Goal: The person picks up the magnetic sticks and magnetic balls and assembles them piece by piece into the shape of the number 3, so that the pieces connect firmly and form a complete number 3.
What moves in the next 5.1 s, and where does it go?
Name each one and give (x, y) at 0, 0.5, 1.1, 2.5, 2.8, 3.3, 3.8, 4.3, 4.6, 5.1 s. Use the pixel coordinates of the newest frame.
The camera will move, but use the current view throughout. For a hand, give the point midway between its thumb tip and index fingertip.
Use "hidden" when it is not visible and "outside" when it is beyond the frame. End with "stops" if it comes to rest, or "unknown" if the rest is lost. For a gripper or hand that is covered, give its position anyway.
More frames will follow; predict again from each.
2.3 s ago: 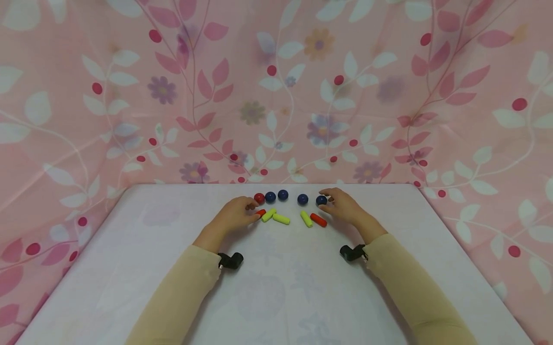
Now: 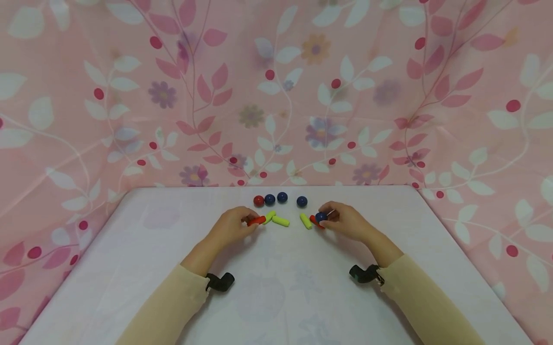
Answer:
red magnetic stick: (257, 220) (262, 230) (274, 244) (289, 259) stops
blue magnetic ball: (321, 218) (318, 227) (314, 241) (305, 258) stops
left hand: (256, 224) (260, 234) (272, 248) (287, 262) (287, 262) (288, 263) (288, 263) (287, 263) (285, 263) (278, 256)
right hand: (318, 220) (315, 230) (312, 243) (303, 261) stops

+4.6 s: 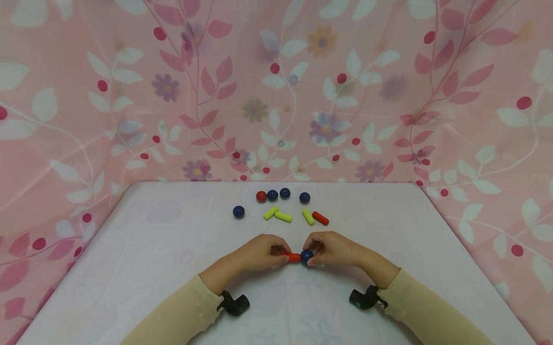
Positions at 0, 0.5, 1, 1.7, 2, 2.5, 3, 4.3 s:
blue magnetic ball: (239, 212) (239, 212) (239, 212) (239, 212) (239, 212) (239, 211) (239, 211) (247, 226)
left hand: (288, 259) (280, 252) (264, 229) (243, 206) (240, 206) (239, 209) (239, 211) (248, 226)

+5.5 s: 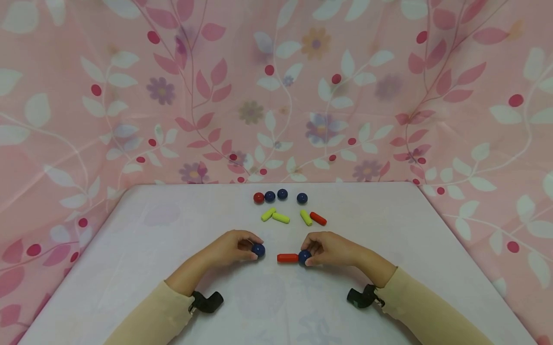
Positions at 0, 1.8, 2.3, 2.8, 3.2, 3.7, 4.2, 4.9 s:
blue magnetic ball: (258, 251) (271, 259) stops
left hand: (258, 252) (269, 260) stops

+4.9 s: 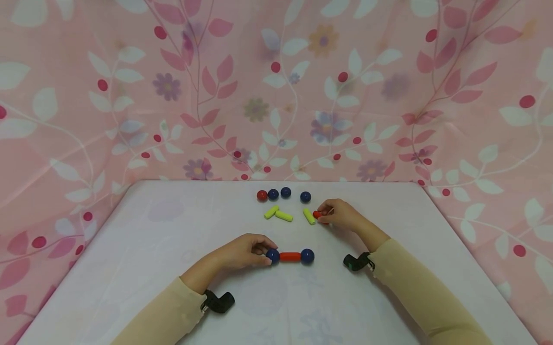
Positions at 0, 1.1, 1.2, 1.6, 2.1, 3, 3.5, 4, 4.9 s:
red magnetic stick: (320, 217) (321, 219) (321, 219) (323, 221) (317, 230) (306, 237) stops
right hand: (317, 217) (320, 220) (320, 221) (320, 222) (313, 229) (304, 237) (305, 239) (308, 236) (313, 214)

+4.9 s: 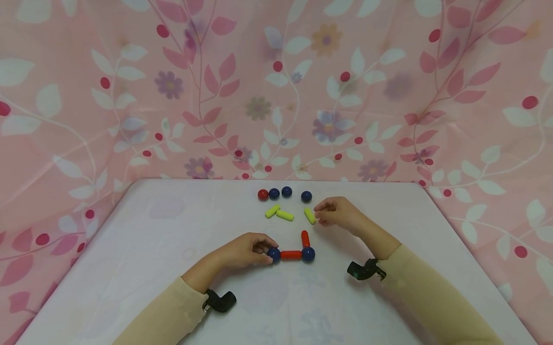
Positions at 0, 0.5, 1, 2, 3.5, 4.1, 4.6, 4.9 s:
blue magnetic ball: (307, 196) (307, 196) (307, 196) (306, 197) (308, 207) (306, 216) (305, 222) (304, 224)
left hand: (273, 256) (273, 256) (273, 256) (272, 256) (273, 255) (281, 252) (289, 253) (292, 255)
right hand: (314, 213) (313, 202) (311, 196) (303, 194) (305, 206) (304, 215) (303, 221) (302, 223)

